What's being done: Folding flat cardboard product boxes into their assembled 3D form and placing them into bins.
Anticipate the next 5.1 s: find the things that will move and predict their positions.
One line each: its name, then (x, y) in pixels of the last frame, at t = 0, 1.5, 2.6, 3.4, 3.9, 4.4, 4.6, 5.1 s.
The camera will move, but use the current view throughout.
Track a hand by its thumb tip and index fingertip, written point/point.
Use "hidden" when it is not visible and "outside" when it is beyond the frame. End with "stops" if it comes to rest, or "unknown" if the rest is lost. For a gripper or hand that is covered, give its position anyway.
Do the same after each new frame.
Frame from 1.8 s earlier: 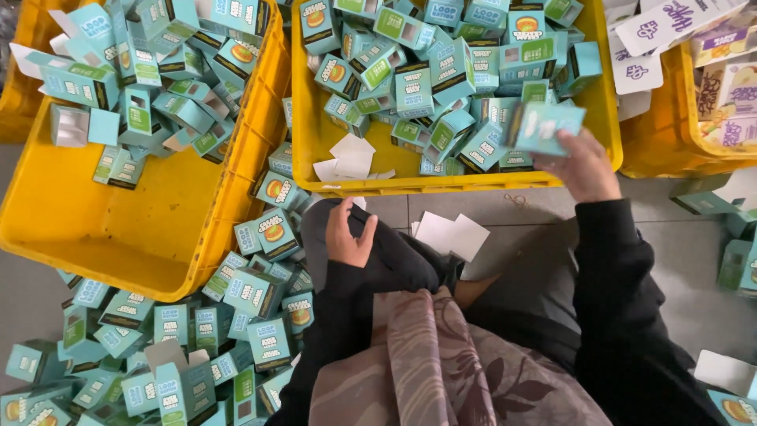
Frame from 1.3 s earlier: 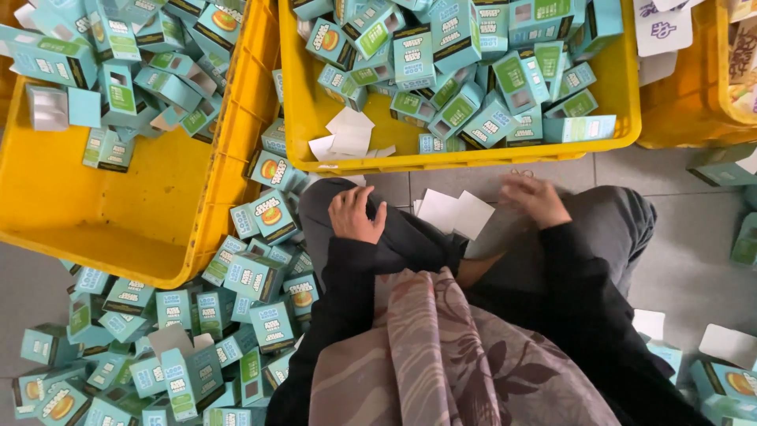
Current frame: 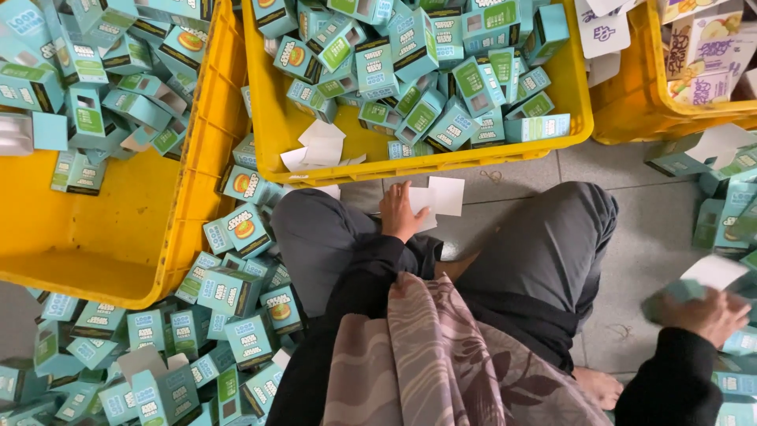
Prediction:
teal cardboard box: (688, 296) (363, 217) (300, 218) (288, 222) (292, 221) (283, 228) stops
white cardboard insert: (419, 206) hidden (414, 206) (419, 217) (385, 183) (306, 200) hidden hidden
left hand: (425, 206)/(409, 182) (392, 234)/(363, 207) (341, 221)/(299, 219) (341, 219)/(299, 216) (343, 221)/(305, 217) (336, 219)/(301, 217) stops
right hand: (674, 297)/(703, 298) (391, 211)/(394, 178) (425, 196)/(419, 187) (432, 232)/(420, 200) (402, 197)/(384, 167) (322, 207)/(308, 207) (321, 218)/(293, 216) (312, 215)/(301, 210)

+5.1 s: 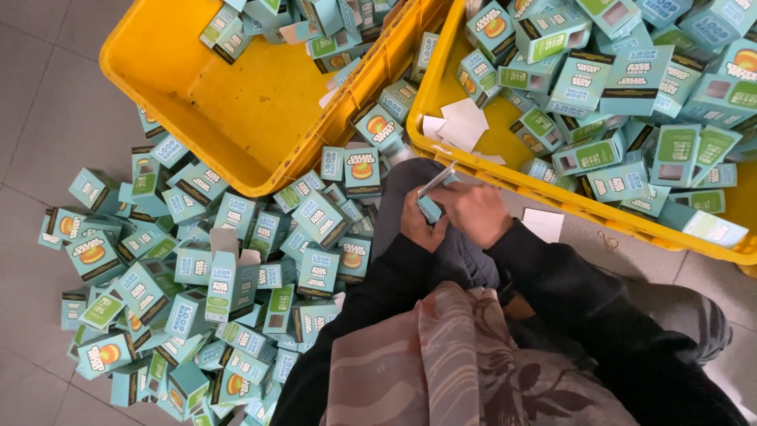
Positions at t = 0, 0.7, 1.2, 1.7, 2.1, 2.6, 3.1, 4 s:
teal cardboard box: (432, 201) (433, 200) (449, 199) (468, 220) (491, 204) (495, 207) (499, 213) (605, 142)
left hand: (453, 210)/(422, 188) (449, 212)/(424, 189) (475, 230)/(414, 174) (480, 251)/(455, 181) (498, 236)/(470, 163) (501, 242)/(467, 161) (507, 243)/(466, 160) (482, 235)/(457, 179)
right hand: (443, 194)/(433, 184) (446, 193)/(441, 164) (471, 215)/(473, 177) (486, 215)/(492, 176) (507, 199)/(518, 191) (515, 188)/(513, 175) (505, 211)/(511, 178) (627, 150)/(645, 117)

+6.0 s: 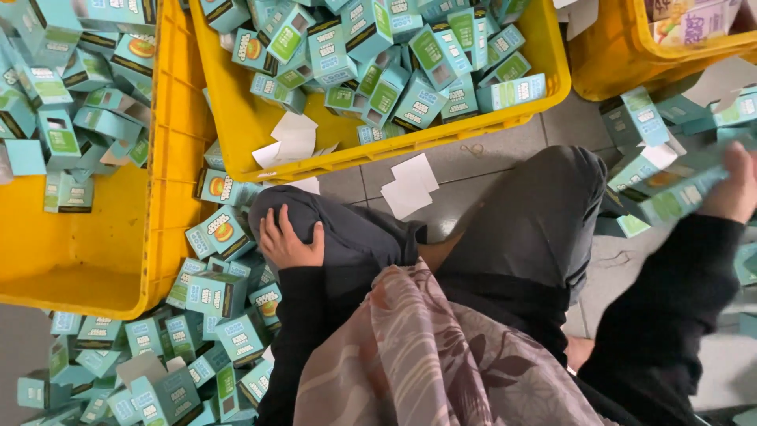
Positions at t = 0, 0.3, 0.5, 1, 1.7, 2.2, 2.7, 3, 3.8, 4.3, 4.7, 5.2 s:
teal cardboard box: (684, 195) (525, 154) (466, 162) (422, 199) (422, 199) (422, 199) (422, 199) (422, 199) (422, 199) (422, 199) (420, 206) (352, 196)
teal cardboard box: hidden hidden hidden (620, 178) (518, 185) (434, 192) (439, 167) stops
teal cardboard box: hidden hidden hidden hidden hidden (450, 220) (453, 204) stops
teal cardboard box: hidden hidden hidden hidden hidden hidden outside (738, 151) (722, 190) (564, 109) (491, 138) (486, 136)
teal cardboard box: hidden hidden hidden hidden hidden hidden hidden hidden hidden (531, 172) (474, 168) (453, 162)
left hand: (318, 225)/(285, 207) (313, 227)/(279, 208) (307, 237)/(271, 219) (311, 303)/(293, 293) (339, 267)/(328, 254) (415, 226)/(407, 196) (417, 217)/(406, 189) (420, 215)/(407, 185) (439, 209)/(418, 178) (431, 217)/(410, 182) (427, 208)/(422, 187) (348, 199)/(360, 189)
right hand: (739, 151)/(731, 147) (558, 134)/(552, 112) (628, 159)/(638, 158) (621, 169)/(645, 176) unknown

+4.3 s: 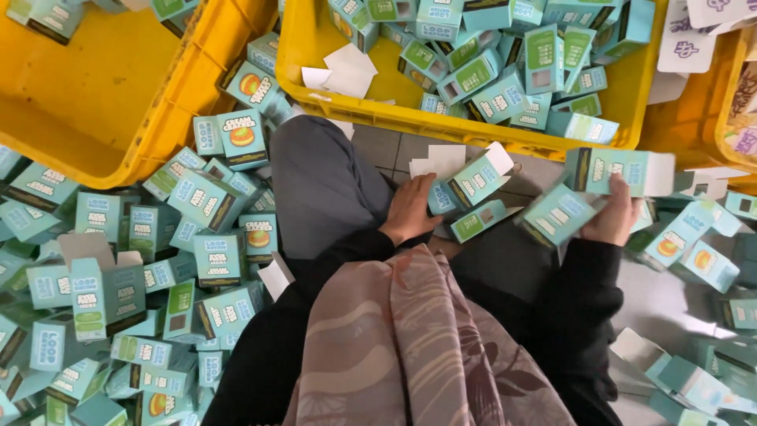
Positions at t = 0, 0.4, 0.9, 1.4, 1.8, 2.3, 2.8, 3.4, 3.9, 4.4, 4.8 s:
teal cardboard box: (444, 198) (443, 203) (414, 171) (386, 167) (330, 166) (295, 167) (288, 176) (274, 216) (280, 211) (285, 206) (291, 200)
teal cardboard box: (615, 172) (558, 172) stops
teal cardboard box: (558, 215) (528, 193) (516, 172) stops
white cardboard insert: (447, 159) (447, 159) (447, 159) (447, 159) (447, 159) (427, 149) (423, 159) (428, 169) (428, 169) (398, 164) (394, 160)
left hand: (438, 215)/(434, 174) (436, 205)/(440, 184) (383, 167)/(400, 162) (375, 156)/(391, 157) (365, 188)/(324, 141) (321, 190)/(293, 161) (319, 191)/(282, 170) (315, 220)/(281, 203) (320, 214)/(279, 201) (323, 207)/(284, 190) (327, 214)/(296, 183)
right hand: (619, 182)/(628, 170) (519, 182)/(551, 153) (450, 183)/(448, 129) (378, 190)/(390, 139) (374, 204)/(366, 164) (415, 181)/(423, 154) (426, 159)/(435, 152) (369, 168)/(367, 149) (341, 146)/(326, 123) (409, 166)/(421, 168) (406, 153)/(411, 155)

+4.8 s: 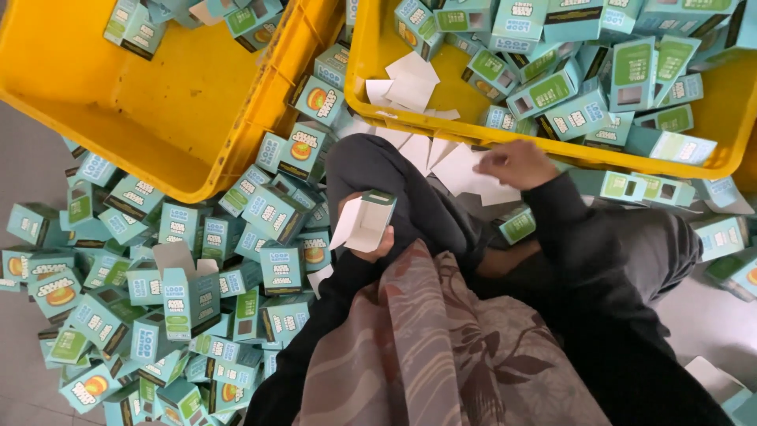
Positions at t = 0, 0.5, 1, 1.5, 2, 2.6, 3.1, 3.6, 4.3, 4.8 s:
teal cardboard box: (369, 221) (377, 216) (380, 210) (439, 150) (495, 154) (507, 154) (512, 153) (520, 157) (519, 184) (514, 166)
white cardboard insert: (409, 91) (408, 91) (418, 78) (473, 215) (570, 166) (553, 165) (580, 139) (539, 142) hidden hidden
left hand: (397, 229)/(368, 198) (407, 227)/(377, 199) (409, 217)/(380, 192) (453, 170)/(434, 134) (495, 180)/(499, 140) (514, 169)/(516, 128) (534, 151)/(519, 111) (546, 182)/(509, 109) (526, 171)/(521, 148) (547, 202)/(507, 117)
right hand: (480, 166)/(484, 166) (410, 113)/(419, 71) (422, 86)/(432, 70) (475, 229)/(474, 203) (570, 175)/(559, 152) (559, 137)/(532, 143) (538, 144)/(520, 152) (552, 186)/(584, 121) (545, 162)/(548, 165) (531, 152)/(557, 104)

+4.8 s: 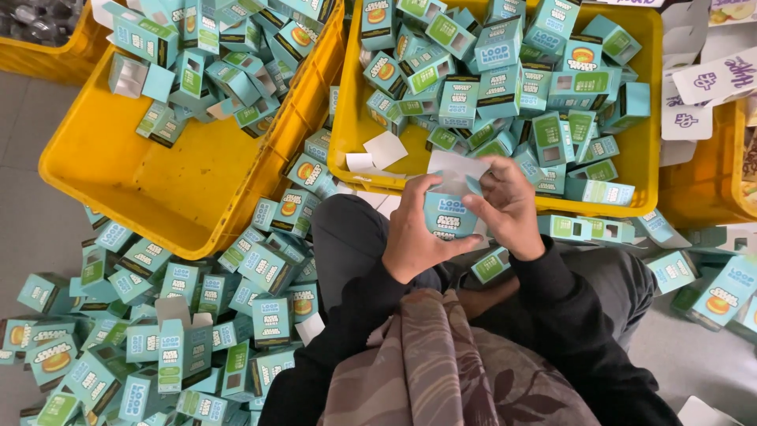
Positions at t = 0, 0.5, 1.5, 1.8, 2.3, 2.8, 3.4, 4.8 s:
teal cardboard box: (452, 209) (448, 206) (440, 205) (439, 201) (420, 194) (427, 210) (561, 66) (544, 68)
teal cardboard box: (491, 265) (491, 265) (491, 265) (491, 265) (491, 265) (491, 265) (491, 265) (446, 226)
left hand: (479, 235)/(440, 172) (462, 232)/(425, 171) (466, 230)/(414, 165) (465, 225)/(407, 164) (443, 221)/(403, 155) (446, 233)/(415, 181) (369, 206)/(360, 193) (433, 246)/(419, 199)
right hand: (464, 199)/(476, 163) (458, 208)/(453, 181) (457, 200)/(448, 164) (444, 216)/(433, 193) (438, 196)/(435, 165) (433, 218)/(436, 189) (520, 132)/(557, 98) (468, 250)/(446, 224)

